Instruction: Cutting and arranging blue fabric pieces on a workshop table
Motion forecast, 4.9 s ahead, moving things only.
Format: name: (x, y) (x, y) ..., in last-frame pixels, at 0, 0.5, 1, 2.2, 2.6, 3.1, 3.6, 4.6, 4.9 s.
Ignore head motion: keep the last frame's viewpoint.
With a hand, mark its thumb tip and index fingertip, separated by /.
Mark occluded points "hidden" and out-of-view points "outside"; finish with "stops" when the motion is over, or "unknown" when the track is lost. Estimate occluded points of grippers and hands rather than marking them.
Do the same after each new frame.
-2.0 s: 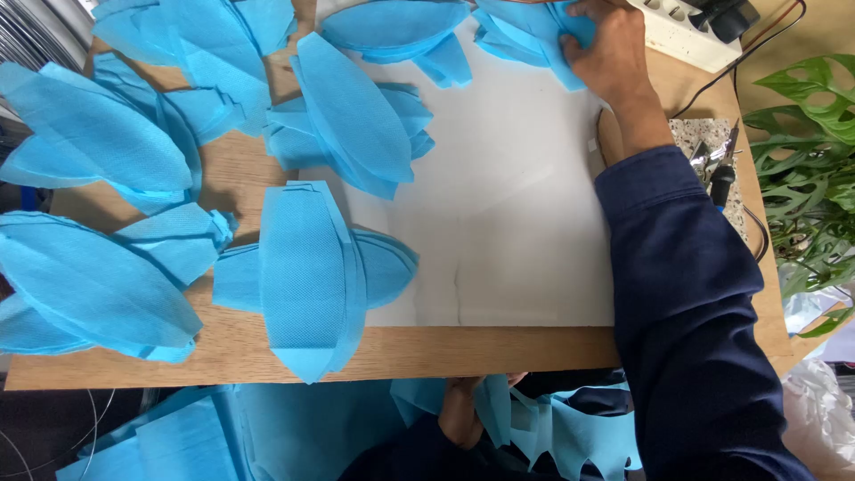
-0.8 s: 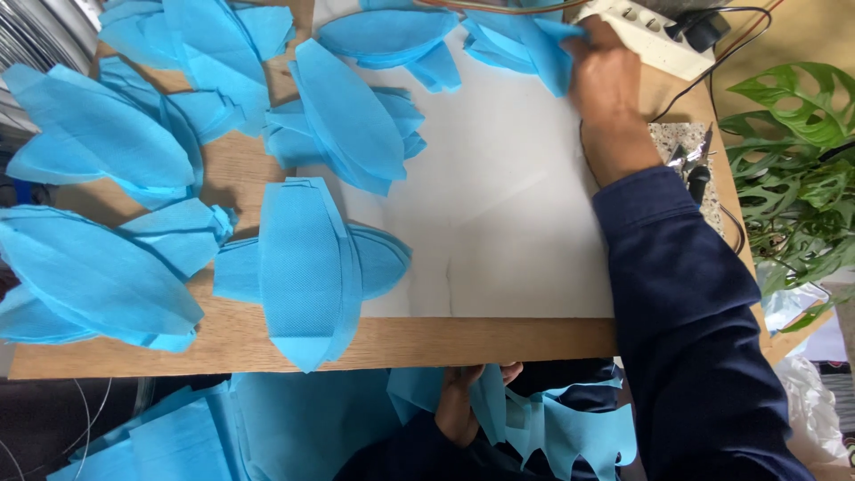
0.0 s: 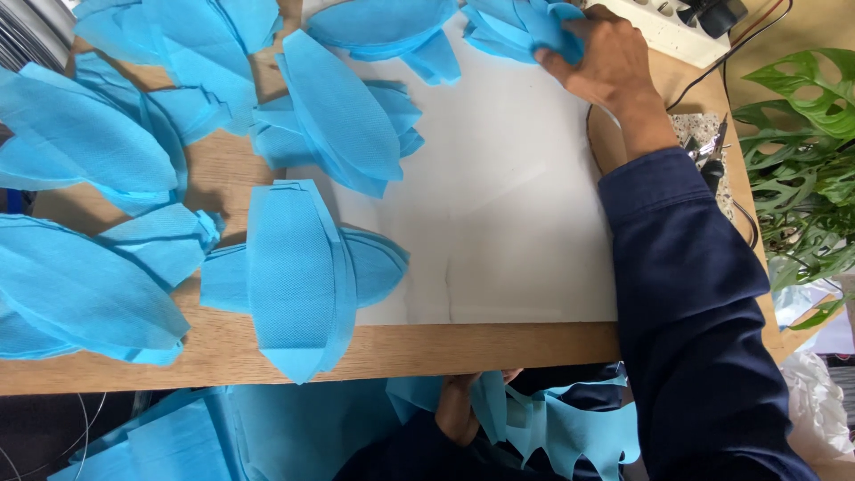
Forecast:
stack of blue fabric petals: (554, 29) (555, 22) (587, 15) (583, 418) (622, 468) (587, 427) (587, 438) (585, 463) (585, 466)
left hand: (493, 387)/(511, 364) (506, 389)/(500, 359) (485, 366)/(486, 345) (544, 402)/(534, 430) (551, 416)/(544, 441) (567, 439)/(569, 444) (561, 451)/(566, 441) (564, 442)/(569, 437) (563, 446)/(569, 444)
right hand: (541, 54)/(565, 22) (563, 44)/(564, 29) (624, 44)/(621, 39) (596, 442)/(597, 410) (632, 467)/(636, 464) (590, 443)/(611, 418) (620, 437)/(627, 431) (612, 455)/(609, 461) (610, 456)/(605, 445)

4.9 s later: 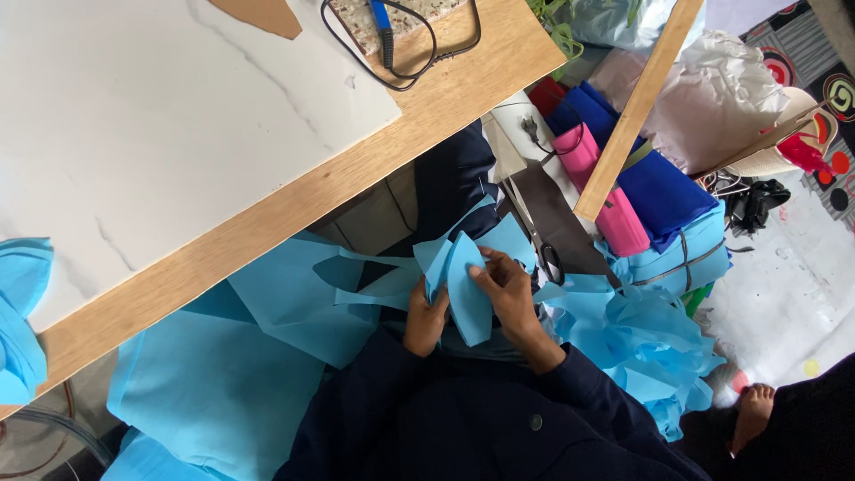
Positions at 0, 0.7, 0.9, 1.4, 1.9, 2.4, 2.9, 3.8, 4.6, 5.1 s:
stack of blue fabric petals: (468, 286) (487, 293) (470, 288) (469, 289) (458, 292) (464, 291) (444, 292) (396, 285) outside outside
left hand: (445, 282)/(453, 276) (447, 282)/(432, 262) (449, 293)/(453, 260) (453, 296)/(461, 260) (433, 280)/(449, 284) (437, 286)/(445, 265) (428, 270)/(436, 285) (375, 278)/(373, 264) (370, 268)/(389, 246) (375, 277)/(381, 249)
right hand: (472, 266)/(478, 258) (484, 270)/(484, 261) (463, 258)/(465, 255) (461, 262)/(467, 255) (464, 270)/(468, 268) (465, 267)/(469, 258) (449, 276)/(454, 238) (438, 298)/(415, 295) outside outside

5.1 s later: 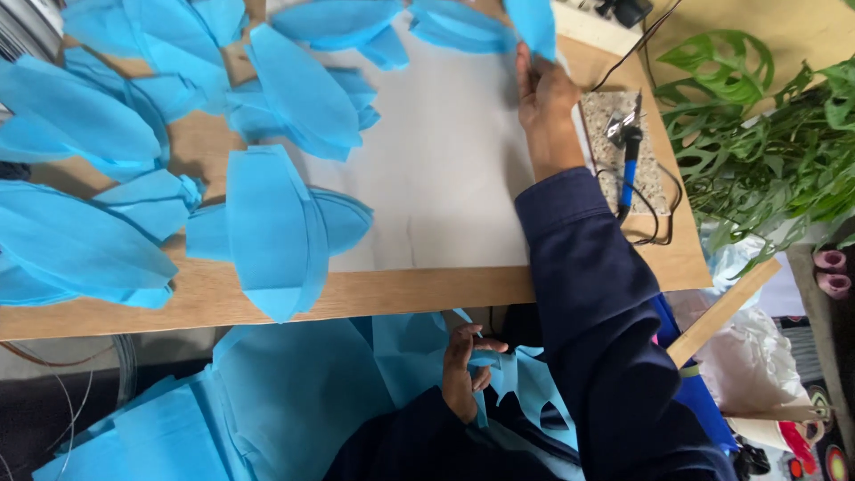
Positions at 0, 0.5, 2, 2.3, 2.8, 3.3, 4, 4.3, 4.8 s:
stack of blue fabric petals: (532, 21) (508, 39) (502, 9) (483, 1) (476, 4) (472, 12) (470, 22) (455, 17) (456, 33)
right hand: (534, 55)/(537, 61) (534, 76)/(534, 74) (519, 35)/(527, 36) (495, 29)/(506, 32) (486, 29)/(496, 27) (490, 37)/(494, 34) (487, 17)/outside (441, 41)/(437, 4) (441, 46)/(434, 11)

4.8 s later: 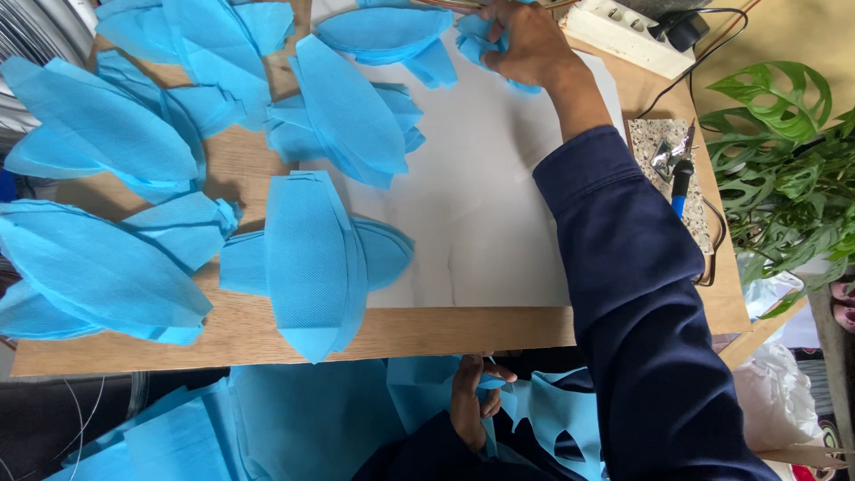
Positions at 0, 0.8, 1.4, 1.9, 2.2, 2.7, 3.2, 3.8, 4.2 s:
long blue fabric sheet with cutouts: (419, 387) (419, 387) (419, 387) (419, 387) (419, 387) (419, 387) (423, 352) (448, 349) (499, 340)
single blue fabric petal: (489, 383) (489, 383) (491, 381) (512, 405) (530, 414) (759, 464) (681, 438) (760, 469) outside
left hand: (465, 382)/(507, 375) (471, 368)/(508, 373) (469, 377)/(487, 353) (482, 374)/(501, 355) (497, 372)/(500, 360) (571, 402)/(572, 380) (542, 413)/(526, 423) (533, 359)/(541, 357) (520, 355)/(525, 343)
right hand: (487, 61)/(483, 23) (547, 21)/(532, 18) (513, 68)/(504, 45) (642, 196)/(649, 147) (612, 436)/(598, 394) (660, 448)/(657, 447) (617, 425)/(617, 433) (652, 445)/(654, 451) (709, 468)/(716, 474)

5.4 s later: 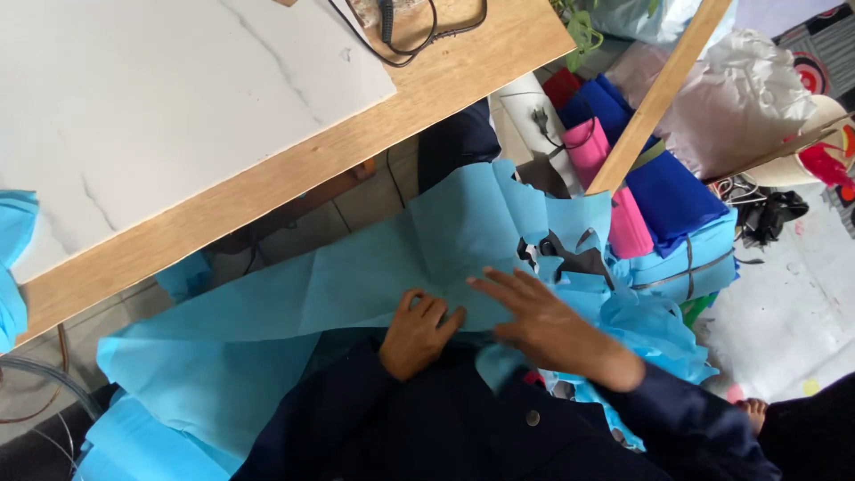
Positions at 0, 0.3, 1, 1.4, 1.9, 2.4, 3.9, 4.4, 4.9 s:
long blue fabric sheet with cutouts: (387, 267) (391, 257) (422, 249) (416, 258) (410, 262) (418, 252) (417, 252) (420, 247) (417, 245)
single blue fabric petal: (497, 363) (497, 363) hidden hidden (576, 351) (490, 346) (490, 346) (501, 326) (506, 294)
left hand: (453, 313)/(463, 311) (375, 300)/(384, 298) (344, 279)/(358, 268) (348, 270)/(350, 272) (421, 305)/(431, 286) (434, 277)/(454, 267) (463, 336)/(467, 306) (430, 305)/(443, 297) (430, 284)/(416, 304)
right hand: (500, 331)/(498, 340) (519, 309)/(515, 315) (598, 284)/(590, 287) (574, 302)/(570, 310) (597, 375)/(594, 359) (516, 331)/(519, 338) (519, 327)/(511, 324) (532, 305)/(515, 304) (520, 284)/(514, 283)

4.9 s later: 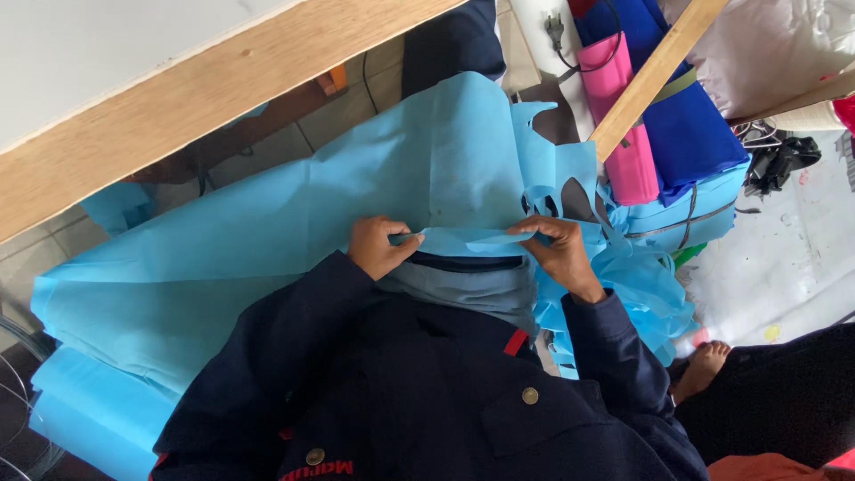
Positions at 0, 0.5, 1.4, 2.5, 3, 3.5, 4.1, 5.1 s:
single blue fabric petal: (498, 242) (514, 230) (333, 17) stops
left hand: (414, 230)/(397, 252) (421, 235)/(408, 244) (427, 235)/(416, 240) (411, 232)/(392, 237) (418, 229)/(401, 222) (440, 249)/(453, 238) (452, 235)/(451, 228) (344, 184)/(357, 188)
right hand: (516, 235)/(510, 234) (531, 221)/(527, 218) (492, 212)/(477, 196) (497, 239)/(509, 225) (487, 241)/(515, 221) (466, 268)/(447, 258) (471, 243)/(460, 236) (428, 240)/(450, 195)

